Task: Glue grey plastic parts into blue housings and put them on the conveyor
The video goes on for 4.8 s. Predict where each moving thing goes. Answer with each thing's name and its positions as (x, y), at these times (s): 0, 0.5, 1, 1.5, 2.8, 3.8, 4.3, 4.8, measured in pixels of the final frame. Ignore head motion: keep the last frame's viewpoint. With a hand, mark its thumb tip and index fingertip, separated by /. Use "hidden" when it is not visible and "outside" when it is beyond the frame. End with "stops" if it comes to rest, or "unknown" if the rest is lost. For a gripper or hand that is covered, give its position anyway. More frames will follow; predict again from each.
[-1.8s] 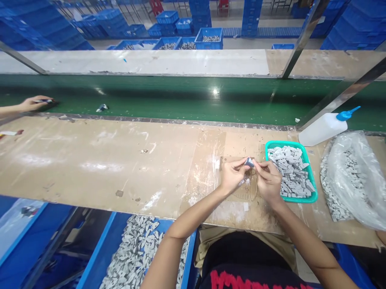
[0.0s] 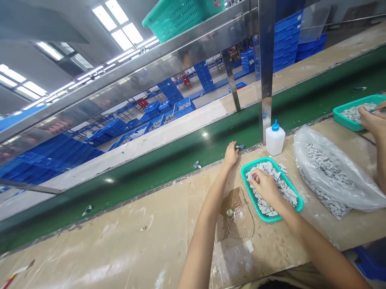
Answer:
blue housing: (241, 147) (223, 162) (194, 196) (194, 197) (205, 189) (232, 198) stops
grey plastic part: hidden (250, 175) (242, 199) (245, 198) (244, 194) (247, 188) (244, 188) (239, 192)
left hand: (236, 150)/(236, 143) (228, 160)/(226, 160) (205, 191)/(206, 185) (201, 191)/(204, 186) (203, 191)/(206, 186) (228, 206)/(228, 197) (229, 203)/(227, 196) (225, 200)/(225, 196)
right hand: (250, 177)/(248, 177) (252, 178)/(247, 177) (231, 208)/(228, 209) (230, 215)/(228, 214) (230, 214)/(223, 212) (233, 203)/(224, 201) (233, 203)/(223, 201) (233, 205)/(221, 199)

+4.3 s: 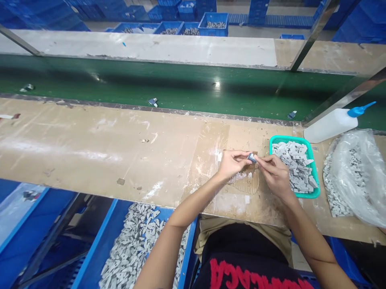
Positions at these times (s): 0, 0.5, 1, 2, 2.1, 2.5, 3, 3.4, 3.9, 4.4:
blue housing: (252, 158) (244, 158) (225, 148) (203, 108) (201, 105) stops
blue housing: (293, 115) (293, 115) (293, 115) (293, 115) (293, 115) (286, 113) (266, 144) (229, 141) (206, 146) (205, 147)
grey plastic part: (253, 156) (244, 156) (224, 142) (206, 107) (205, 105) stops
grey plastic part: hidden hidden hidden hidden hidden hidden (277, 151) (244, 162) (239, 167) (238, 167)
left hand: (254, 162)/(252, 155) (251, 157)/(250, 153) (236, 150)/(231, 142) (235, 107)/(234, 99) (247, 109)/(245, 103) (257, 119)/(255, 115) (238, 148)/(236, 147) (233, 142)/(233, 138) (227, 138)/(227, 134) (226, 137)/(228, 133)
right hand: (260, 164)/(252, 157) (259, 165)/(255, 154) (268, 165)/(273, 153) (280, 156)/(274, 154) (280, 156)/(273, 156) (294, 149)/(289, 148) (275, 155)/(272, 145) (246, 164)/(243, 160) (242, 170)/(239, 169) (242, 171)/(238, 169)

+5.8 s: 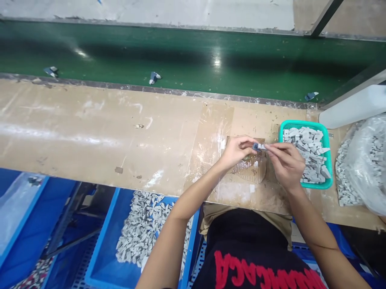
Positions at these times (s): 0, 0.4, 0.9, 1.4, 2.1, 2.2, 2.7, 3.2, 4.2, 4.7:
blue housing: (256, 147) (259, 147) (262, 145) (258, 139) (252, 105) (244, 92) (151, 81) stops
blue housing: (311, 96) (311, 96) (311, 96) (311, 96) (311, 96) (311, 96) (311, 96) (280, 101) (224, 124) (225, 126)
grey plastic part: (262, 147) (262, 144) (264, 143) (249, 134) (208, 112) (201, 108) (157, 85) stops
grey plastic part: hidden hidden hidden hidden hidden hidden hidden (296, 138) (244, 156) (243, 156)
left hand: (258, 153)/(258, 145) (259, 153)/(259, 145) (254, 151)/(256, 143) (243, 145)/(241, 133) (236, 107)/(233, 100) (230, 95)/(228, 88) (251, 88)/(248, 82) (260, 110)/(259, 98) (233, 123)/(234, 112) (233, 123)/(235, 113)
right hand: (270, 152)/(264, 145) (270, 152)/(260, 146) (266, 152)/(254, 146) (296, 143)/(299, 130) (288, 149)/(284, 148) (288, 149)/(284, 151) (307, 140)/(301, 132) (304, 143)/(296, 136) (249, 160)/(245, 159) (248, 160)/(244, 158)

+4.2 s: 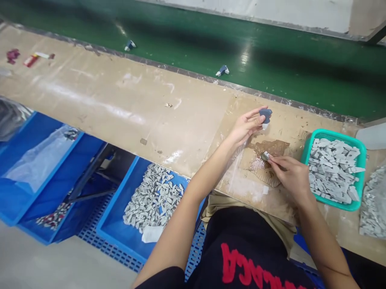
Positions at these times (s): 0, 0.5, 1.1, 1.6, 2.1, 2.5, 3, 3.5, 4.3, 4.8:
blue housing: (265, 116) (265, 117) (264, 118) (268, 123) (282, 142) (285, 149) (283, 151) (278, 151) (279, 158) (272, 155)
grey plastic part: (267, 155) (266, 156) (270, 153) (264, 156) (287, 151) (281, 151) (277, 150) (269, 151) hidden hidden
left hand: (266, 118)/(268, 109) (266, 119)/(269, 109) (268, 120)/(267, 114) (274, 126)/(270, 122) (280, 145)/(285, 140) (288, 154)/(291, 149) (289, 156)/(291, 148) (283, 153)/(289, 146) (301, 158)/(295, 156) (294, 160)/(288, 155)
right hand: (271, 160)/(267, 158) (269, 160)/(265, 158) (275, 159)/(269, 154) (278, 159)/(268, 155) (303, 157)/(303, 148) (303, 156)/(299, 147) (304, 158)/(292, 147) (300, 159)/(289, 148) (286, 169)/(302, 146) (278, 165)/(290, 143)

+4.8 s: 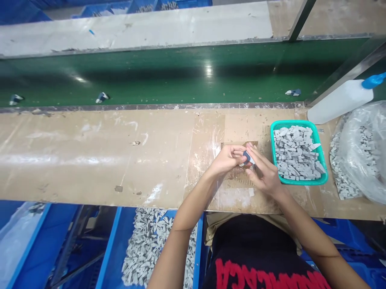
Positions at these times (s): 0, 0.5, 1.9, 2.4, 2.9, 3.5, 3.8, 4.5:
blue housing: (248, 157) (237, 149) (190, 96) stops
blue housing: (295, 93) (295, 93) (295, 93) (282, 89) (250, 135) (207, 141) (207, 142) (211, 142)
grey plastic part: hidden (237, 142) (194, 96) stops
grey plastic part: hidden hidden (296, 138) (297, 141) (256, 154) (240, 158) stops
left hand: (255, 161)/(253, 156) (242, 153)/(241, 143) (241, 93)/(241, 82) (254, 93)/(257, 92) (242, 141)/(235, 134) (230, 135)/(229, 130) stops
right hand: (248, 169)/(247, 147) (281, 154)/(283, 139) (299, 137)/(296, 133) (296, 141)/(293, 138) (259, 156)/(251, 154) (244, 164)/(241, 161) (246, 164)/(240, 161) (247, 163)/(240, 160)

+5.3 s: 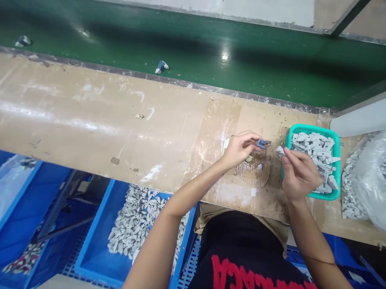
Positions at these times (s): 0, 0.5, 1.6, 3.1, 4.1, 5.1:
blue housing: (262, 144) (266, 152) (263, 152) (260, 156) (239, 80) (223, 73)
blue housing: hidden hidden hidden (334, 89) (334, 89) (307, 90)
grey plastic part: (280, 150) (271, 151) (267, 151) (263, 148) hidden (228, 73)
left hand: (258, 146)/(264, 143) (265, 156)/(271, 152) (262, 157)/(267, 151) (260, 157)/(260, 146) (233, 83)/(232, 79) (286, 100)/(286, 94)
right hand: (282, 157)/(284, 148) (277, 157)/(272, 150) (274, 163)/(266, 150) (293, 160)/(284, 141) (292, 155)/(288, 155) (301, 148)/(297, 144)

